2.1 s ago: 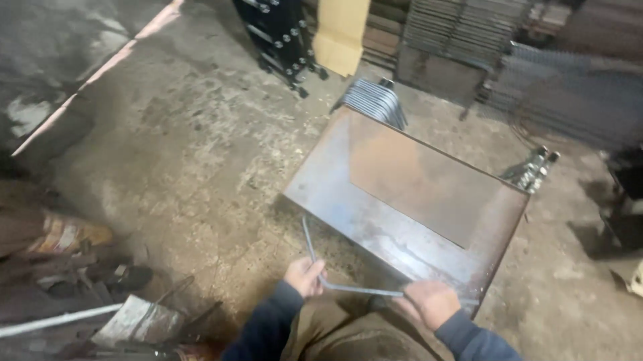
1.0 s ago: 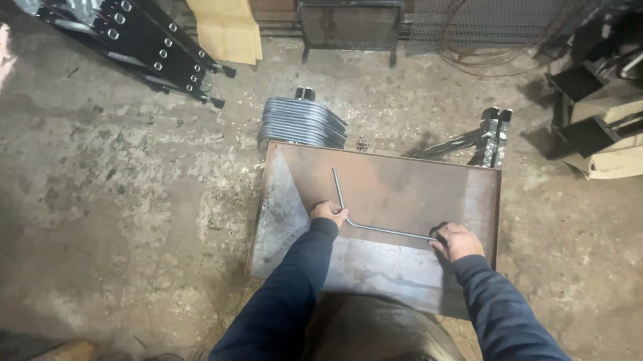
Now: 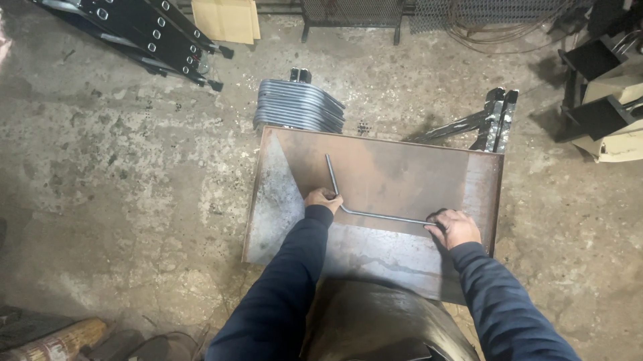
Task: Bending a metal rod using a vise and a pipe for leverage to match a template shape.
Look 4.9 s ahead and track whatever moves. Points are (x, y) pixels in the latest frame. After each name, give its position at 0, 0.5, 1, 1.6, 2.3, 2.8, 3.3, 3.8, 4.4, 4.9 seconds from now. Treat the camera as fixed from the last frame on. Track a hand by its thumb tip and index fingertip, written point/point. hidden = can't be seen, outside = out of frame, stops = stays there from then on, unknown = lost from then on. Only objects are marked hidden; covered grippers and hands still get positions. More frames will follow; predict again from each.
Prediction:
bent steel rod: (370, 215) (369, 215) (370, 214) (368, 214) (362, 214) (360, 216) (360, 217) (357, 215) (326, 270) outside
left hand: (340, 196)/(333, 197) (339, 197)/(332, 197) (341, 195)/(334, 197) (318, 214)/(315, 215) (331, 227)/(333, 206) (338, 230)/(342, 205) (338, 231)/(342, 205) (319, 252)/(312, 233) outside outside
right hand: (427, 228)/(432, 221) (428, 228)/(434, 221) (428, 227)/(433, 221) (428, 226)/(432, 220) (428, 225)/(433, 218) (427, 225)/(433, 218) (426, 228)/(433, 222) (404, 220)/(405, 210) (337, 270)/(342, 271) outside

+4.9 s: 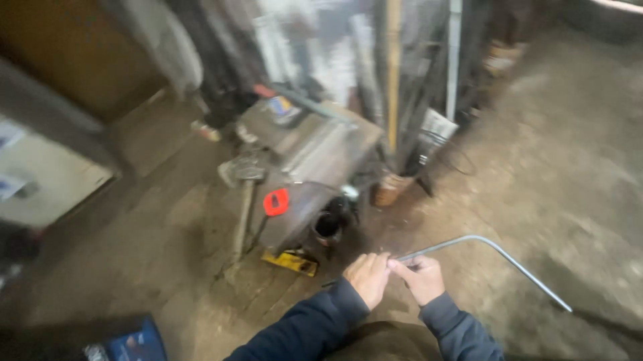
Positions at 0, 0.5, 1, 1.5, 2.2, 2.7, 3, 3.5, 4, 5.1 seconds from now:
bent steel rod: (447, 244) (369, 174) (382, 207) (382, 185) (382, 185) (382, 185) (382, 185) (382, 185) (382, 185) (373, 184)
red tape measure: (276, 203) (276, 203) (276, 203) (276, 203) (340, 239) (324, 331) (261, 334) (281, 303) (286, 296) hidden
steel vise handle: (337, 154) (337, 154) (434, 213) (380, 262) (380, 262) (380, 262) (380, 262) (380, 262) (380, 262) (381, 253)
left hand: (387, 269)/(387, 255) (337, 215)/(325, 223) (354, 249)/(340, 258) (335, 238)/(321, 234) (349, 241)/(336, 232) (333, 337)/(324, 306) (270, 336)/(266, 316) (289, 307)/(287, 294) (295, 300)/(289, 288) (348, 217)/(343, 219)
right hand: (393, 263)/(393, 265) (407, 213)/(408, 208) (435, 210)/(435, 194) (393, 322)/(379, 310) (402, 300)/(400, 292) (346, 318)/(353, 305) (353, 227)/(354, 229) (368, 220)/(369, 228) (363, 225)/(365, 236) (350, 306)/(347, 283)

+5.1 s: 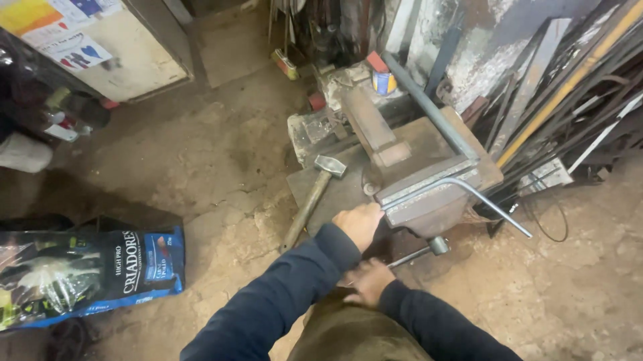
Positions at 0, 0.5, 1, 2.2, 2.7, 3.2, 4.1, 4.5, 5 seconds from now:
bent steel rod: (422, 190) (423, 199) (427, 196) (427, 203) (427, 203) (427, 203) (427, 203) (427, 203) (417, 197)
red tape measure: hidden hidden hidden (326, 315) (306, 317) (254, 290) (296, 261) (324, 227) (324, 227)
steel vise handle: (400, 262) (473, 230) (389, 278) (396, 278) (396, 278) (396, 278) (396, 278) (386, 273) (390, 270)
left hand: (380, 213)/(374, 213) (383, 224)/(371, 226) (386, 221)/(375, 223) (341, 317)/(340, 277) (326, 324)/(327, 282) (282, 290)/(280, 271) (325, 266)/(317, 242) (364, 264)/(357, 261) (377, 219)/(373, 218)
right hand: (347, 298)/(353, 275) (473, 221)/(494, 218) (363, 309)/(347, 290) (350, 306)/(358, 302) (341, 303)/(349, 301) (386, 236)/(384, 244) (366, 275)/(372, 274) (367, 295)/(372, 278) (348, 312)/(345, 286)

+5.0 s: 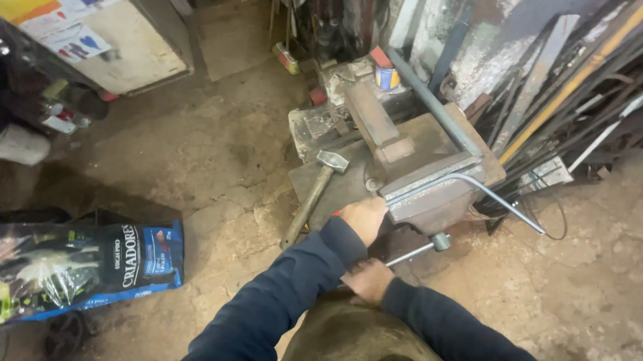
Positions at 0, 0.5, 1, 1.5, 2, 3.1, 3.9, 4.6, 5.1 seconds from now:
red tape measure: (338, 214) (338, 214) (338, 214) (341, 223) (336, 269) (259, 268) (334, 242) (351, 214) (351, 214)
grey steel pipe: (434, 102) (434, 102) (434, 102) (434, 102) (434, 102) (434, 102) (434, 102) (434, 102) (430, 125)
steel vise handle: (395, 261) (434, 249) (390, 267) (388, 266) (388, 266) (388, 266) (392, 270) (422, 254) (422, 254)
left hand: (382, 210)/(378, 210) (379, 213)/(371, 213) (387, 213)/(380, 214) (350, 241)/(340, 211) (338, 277)/(340, 249) (297, 273)/(292, 266) (350, 251)/(344, 229) (306, 264)/(299, 261) (319, 297)/(313, 297)
right hand: (352, 304)/(348, 279) (414, 256)/(427, 246) (361, 299)/(350, 285) (388, 287)/(390, 278) (365, 270)/(368, 252) (392, 247)/(390, 248) (342, 314)/(355, 294) (367, 286)/(376, 284) (471, 160)/(486, 156)

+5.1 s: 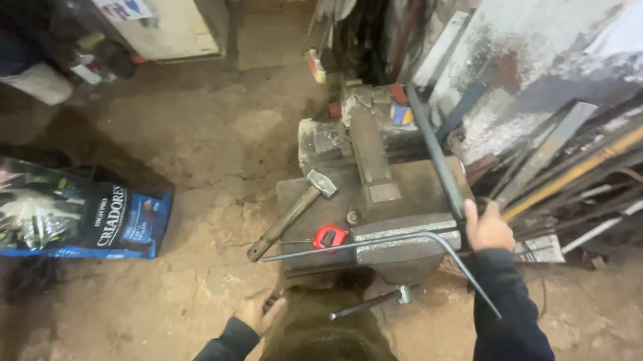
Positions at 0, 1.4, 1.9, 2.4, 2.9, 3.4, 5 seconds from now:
grey steel pipe: (437, 155) (468, 355) (247, 294) (269, 264) (282, 247) (275, 231) (236, 267)
left hand: (283, 302)/(277, 299) outside/(330, 309) unknown
right hand: (468, 202)/(485, 201) (412, 334)/(401, 328) (238, 297)/(236, 289) (275, 269)/(276, 267) (244, 267)/(245, 264) (236, 258)/(238, 254) (237, 322)/(236, 317)

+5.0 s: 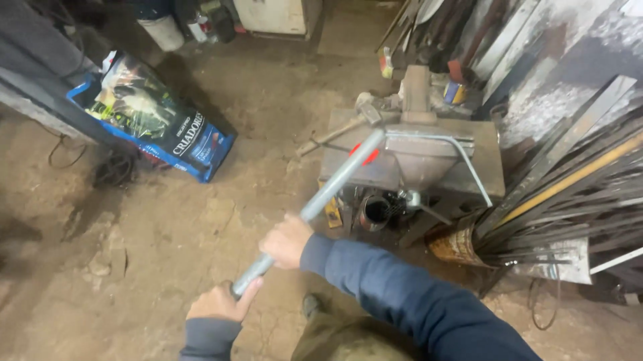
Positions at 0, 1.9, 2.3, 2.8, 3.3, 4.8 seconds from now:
bent steel rod: (422, 137) (422, 137) (422, 137) (422, 137) (422, 137) (496, 203)
grey steel pipe: (308, 213) (401, 331) (465, 279) (503, 261) (533, 213) (533, 213)
steel vise handle: (434, 214) (434, 214) (434, 214) (434, 214) (434, 214) (461, 230)
left hand: (259, 283)/(233, 297) (302, 349)/(300, 336) (434, 348)/(422, 352) (371, 300)/(366, 304) (306, 259)/(310, 274) (442, 198)/(425, 213)
right hand: (275, 256)/(278, 252) (383, 345)/(380, 330) outside/(452, 349) (487, 327)/(493, 328) (536, 275)/(540, 290) (392, 270)/(389, 258)

